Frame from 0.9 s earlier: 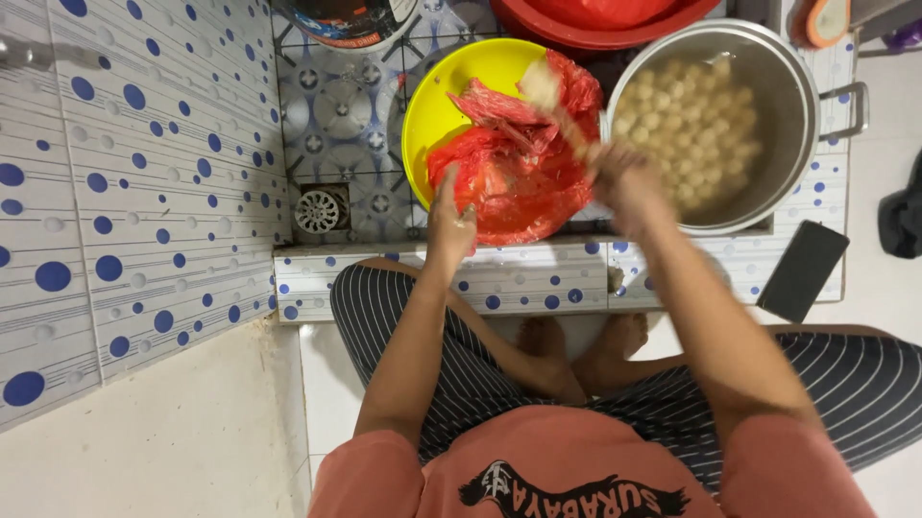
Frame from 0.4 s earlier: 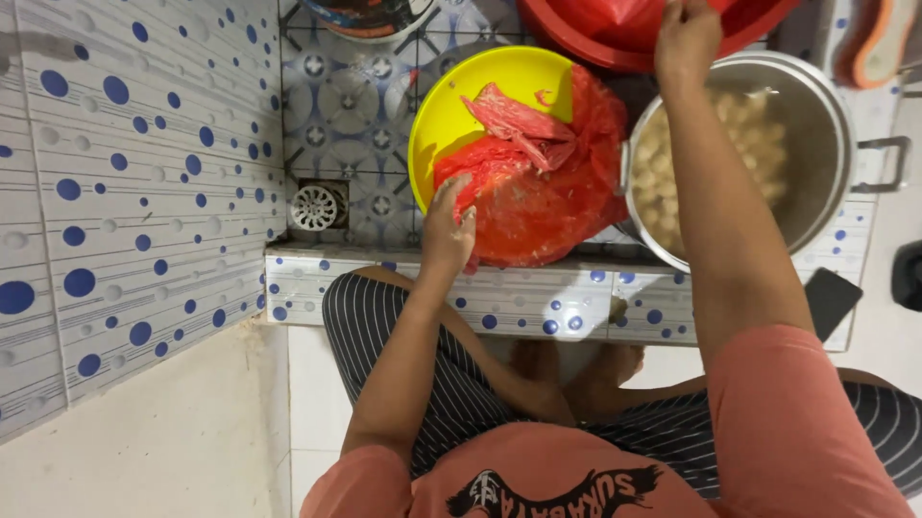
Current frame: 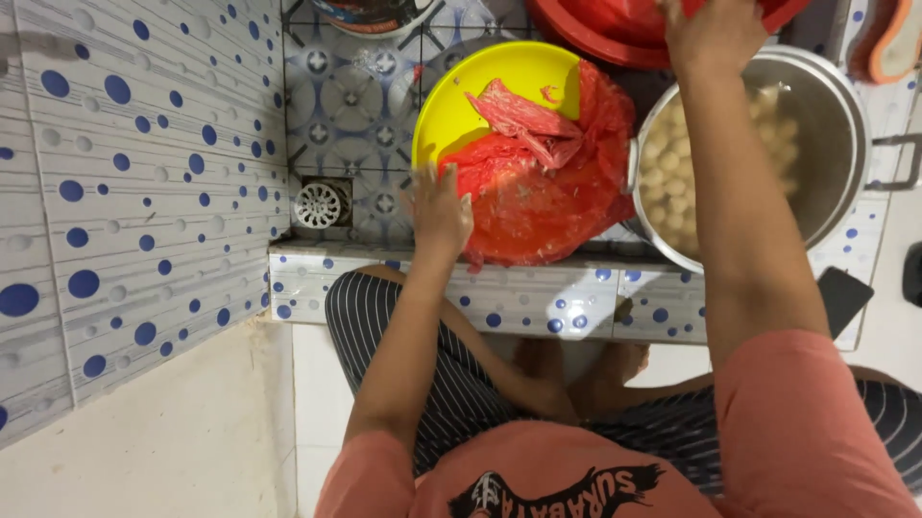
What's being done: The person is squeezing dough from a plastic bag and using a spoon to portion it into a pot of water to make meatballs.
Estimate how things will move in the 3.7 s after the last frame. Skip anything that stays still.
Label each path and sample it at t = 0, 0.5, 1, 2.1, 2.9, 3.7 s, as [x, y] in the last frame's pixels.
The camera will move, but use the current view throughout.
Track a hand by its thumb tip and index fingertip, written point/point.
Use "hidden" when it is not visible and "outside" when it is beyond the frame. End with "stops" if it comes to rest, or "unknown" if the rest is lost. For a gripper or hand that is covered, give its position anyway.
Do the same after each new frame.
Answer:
red plastic bag: [536, 170] [544, 161] [536, 186] [527, 155] [490, 169] [477, 164]
wooden spoon: [645, 65] [667, 31] stops
left hand: [468, 200]/[457, 166] [462, 188]/[460, 166] [493, 200]/[479, 183] [529, 154]/[526, 126] [489, 149]/[479, 140] [468, 136]/[438, 122]
right hand: outside [569, 250]/[601, 224] [584, 253]/[590, 242] [520, 208]/[560, 175] [511, 162]/[521, 132] [531, 188]/[553, 183]

